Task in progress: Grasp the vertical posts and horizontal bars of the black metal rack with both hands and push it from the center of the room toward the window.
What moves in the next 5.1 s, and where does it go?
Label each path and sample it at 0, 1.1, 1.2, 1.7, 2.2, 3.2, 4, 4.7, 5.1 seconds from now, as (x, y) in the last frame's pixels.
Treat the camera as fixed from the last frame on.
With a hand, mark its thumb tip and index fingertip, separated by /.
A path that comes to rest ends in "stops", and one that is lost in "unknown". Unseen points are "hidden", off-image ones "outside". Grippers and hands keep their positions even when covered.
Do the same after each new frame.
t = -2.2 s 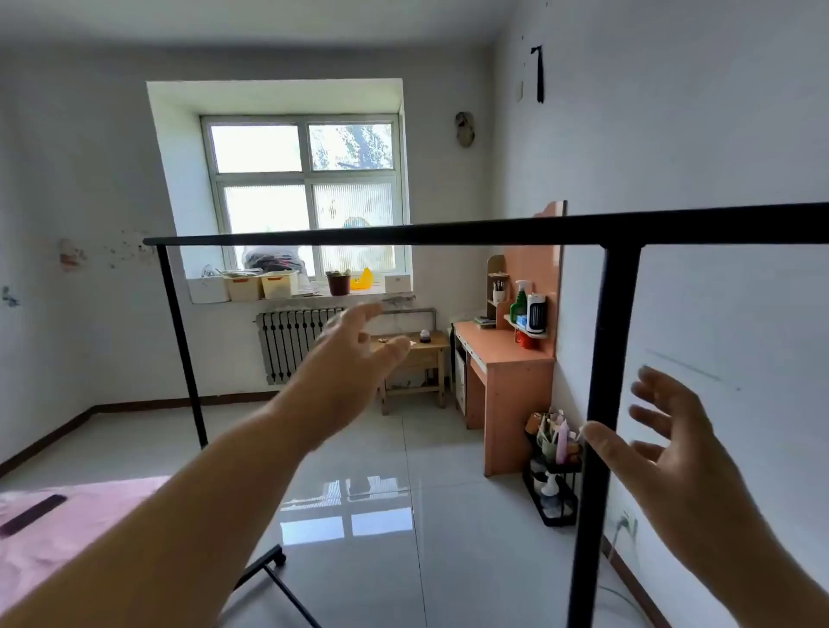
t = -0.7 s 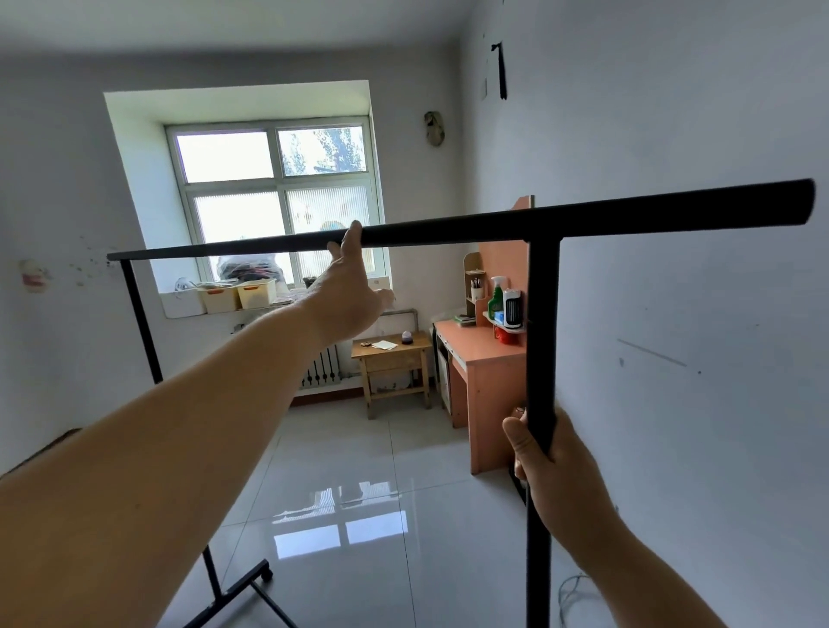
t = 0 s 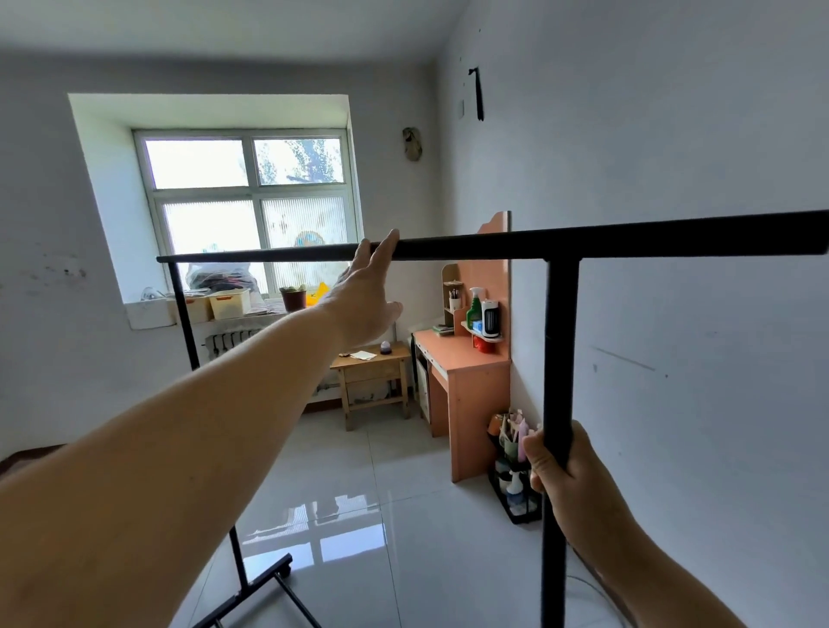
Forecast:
black metal clothes rack: (414, 249) (358, 250) (353, 250) (338, 250) (336, 249) (352, 246) (332, 247) (331, 248) (348, 246)
left hand: (400, 304)/(395, 226) (446, 326)/(442, 319) (440, 330)/(439, 333) (409, 320)/(406, 311) (387, 308)/(386, 303) (401, 283)/(397, 281) (367, 281)/(365, 280) (367, 285)/(367, 286) (390, 282)/(389, 285)
right hand: (525, 438)/(527, 446) (423, 374)/(428, 368) (417, 383)/(424, 371) (396, 404)/(406, 402) (381, 392)/(391, 392) (393, 354)/(396, 353) (363, 340)/(366, 339) (374, 360)/(362, 352) (403, 360)/(386, 356)

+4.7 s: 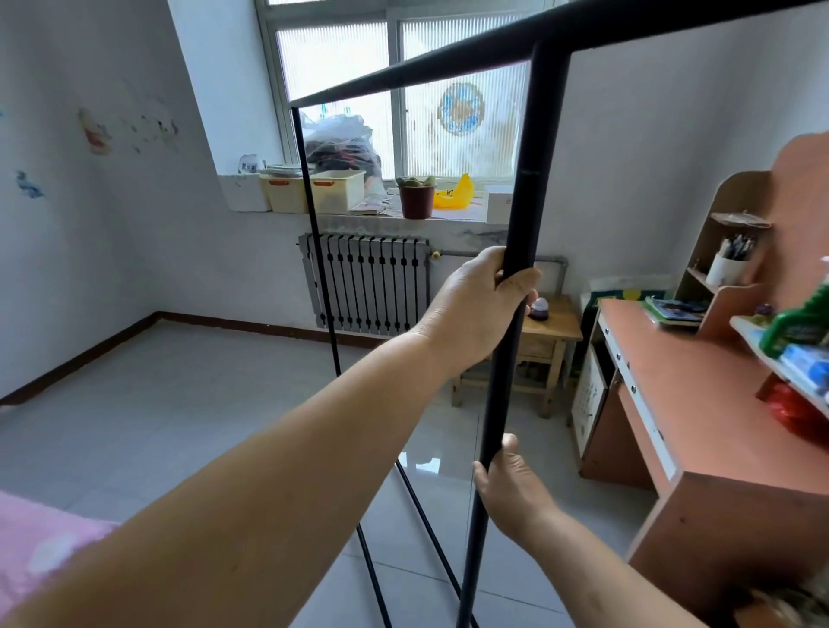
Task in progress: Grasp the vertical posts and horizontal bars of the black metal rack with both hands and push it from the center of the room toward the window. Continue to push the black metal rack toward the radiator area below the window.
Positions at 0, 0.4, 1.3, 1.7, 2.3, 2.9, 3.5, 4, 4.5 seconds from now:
black metal clothes rack: (414, 71) (481, 62) (434, 78) (406, 85) (375, 93) (354, 95) (331, 99) stops
left hand: (533, 269)/(533, 270) (668, 291)/(648, 294) (481, 323)/(486, 322) (399, 311)/(401, 308) (345, 126)/(330, 77) (332, 130)/(318, 92) (312, 131)/(305, 96) (318, 125)/(308, 92) (320, 124)/(309, 93)
right hand: (494, 493)/(465, 451) (592, 551)/(535, 508) (531, 415)/(538, 401) (504, 377)/(512, 368) (477, 336)/(482, 329) (446, 305)/(450, 298) (412, 276)/(417, 272) (397, 259)/(407, 258) (383, 164)/(390, 143)

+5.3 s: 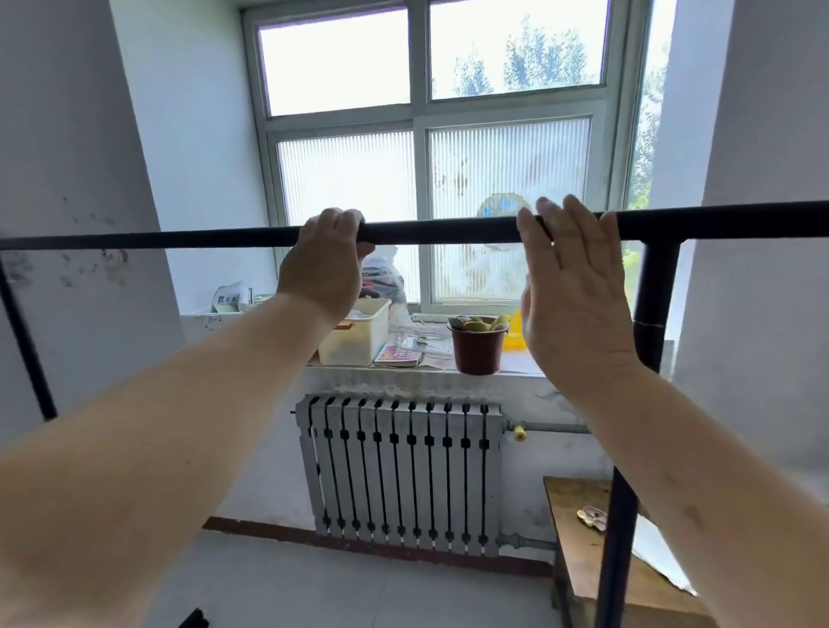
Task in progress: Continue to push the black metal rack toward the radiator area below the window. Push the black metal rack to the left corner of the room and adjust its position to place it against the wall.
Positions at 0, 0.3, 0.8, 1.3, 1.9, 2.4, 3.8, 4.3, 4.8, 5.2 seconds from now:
black metal clothes rack: (389, 233) (360, 234) (332, 233) (275, 234) (238, 234) (220, 234) (144, 235) (117, 237) (61, 239) (35, 239)
left hand: (363, 242)/(357, 226) (324, 245)/(322, 226) (294, 252)/(286, 229) (248, 254)/(239, 228) (201, 259)/(200, 230) (186, 250)/(186, 231) (112, 248)/(113, 237) (86, 249)/(84, 236) (41, 243)/(31, 239) (12, 244)/(3, 240)
right hand: (551, 276)/(539, 210) (515, 342)/(521, 299) (485, 373)/(507, 333) (413, 340)/(435, 313) (357, 325)/(366, 299) (329, 317)/(332, 290) (245, 299)/(253, 282) (218, 297)/(222, 281) (172, 295)/(175, 282) (149, 295)/(154, 285)

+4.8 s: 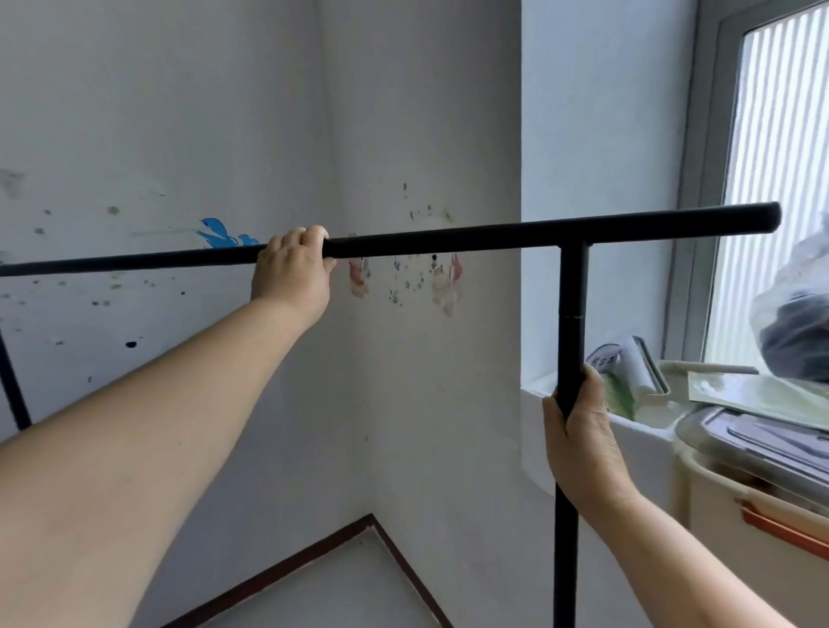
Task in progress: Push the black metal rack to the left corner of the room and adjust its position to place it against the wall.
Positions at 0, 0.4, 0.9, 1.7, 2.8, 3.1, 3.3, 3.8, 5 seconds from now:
black metal clothes rack: (356, 246) (331, 246) (336, 246) (340, 246) (319, 247) (313, 247) (307, 246) (286, 247) (237, 252)
left hand: (329, 255)/(320, 245) (305, 254)/(297, 246) (313, 251)/(305, 245) (319, 253)/(310, 247) (311, 251)/(285, 245) (305, 249)/(282, 244) (296, 249)/(273, 244) (277, 251)/(256, 244) (227, 252)/(218, 250)
right hand: (549, 403)/(560, 366) (491, 373)/(503, 351) (473, 343)/(481, 325) (481, 345)/(491, 326) (464, 344)/(471, 338) (451, 337)/(460, 332) (439, 334)/(447, 332) (413, 326)/(420, 326) (349, 310)/(354, 310)

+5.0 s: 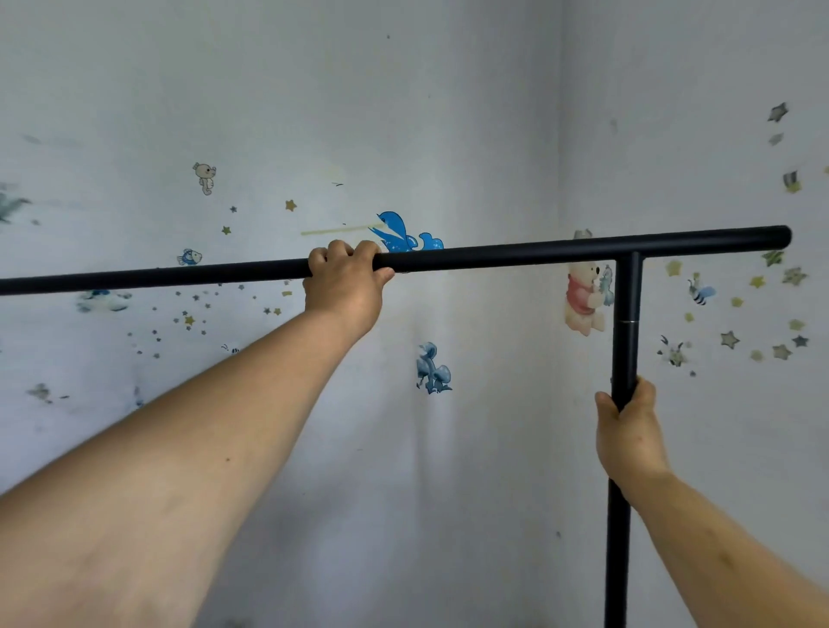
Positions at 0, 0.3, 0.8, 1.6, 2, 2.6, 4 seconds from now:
black metal clothes rack: (402, 262) (409, 260) (416, 259) (420, 258) (420, 256) (406, 256) (398, 256)
left hand: (385, 262)/(373, 257) (391, 261)/(380, 255) (399, 263)/(376, 255) (412, 260)/(394, 251) (398, 263)/(389, 248) (385, 268)/(374, 248) (379, 264)/(377, 250)
right hand: (601, 391)/(610, 390) (599, 384)/(606, 384) (604, 400)/(609, 393) (612, 391)/(618, 386) (599, 383)/(607, 375) (558, 362)/(563, 356) (518, 336)/(527, 330)

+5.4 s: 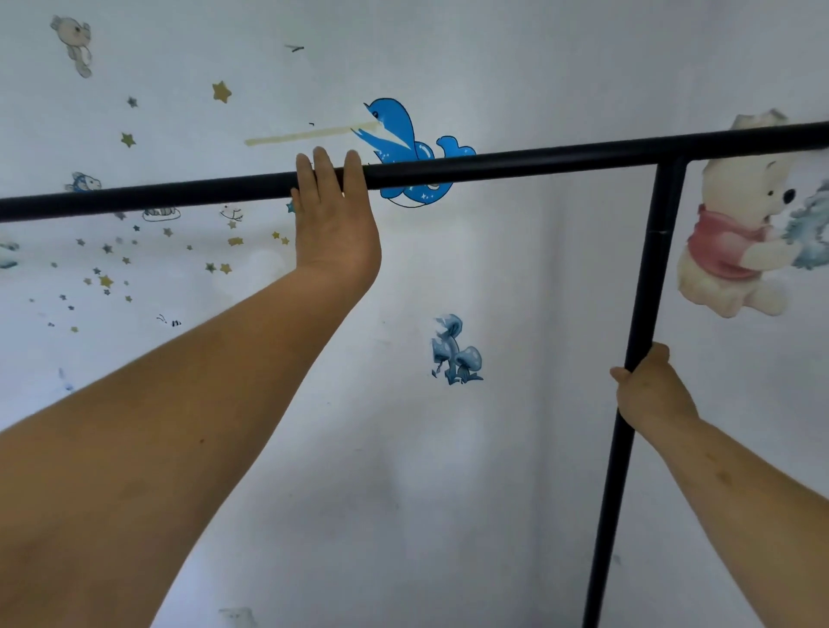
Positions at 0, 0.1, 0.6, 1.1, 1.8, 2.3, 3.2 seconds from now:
black metal clothes rack: (395, 175) (395, 173) (393, 175) (391, 174) (372, 175) (373, 175) (383, 176)
left hand: (345, 216)/(338, 147) (340, 219)/(335, 148) (340, 228)/(332, 151) (343, 228)/(335, 150) (334, 251)/(319, 181) (350, 251)/(333, 178) (365, 248)/(347, 176)
right hand: (627, 379)/(640, 358) (625, 377)/(642, 359) (636, 381)/(645, 368) (628, 372)/(643, 365) (613, 360)/(636, 355) (616, 400)/(628, 396) (597, 377)/(625, 369)

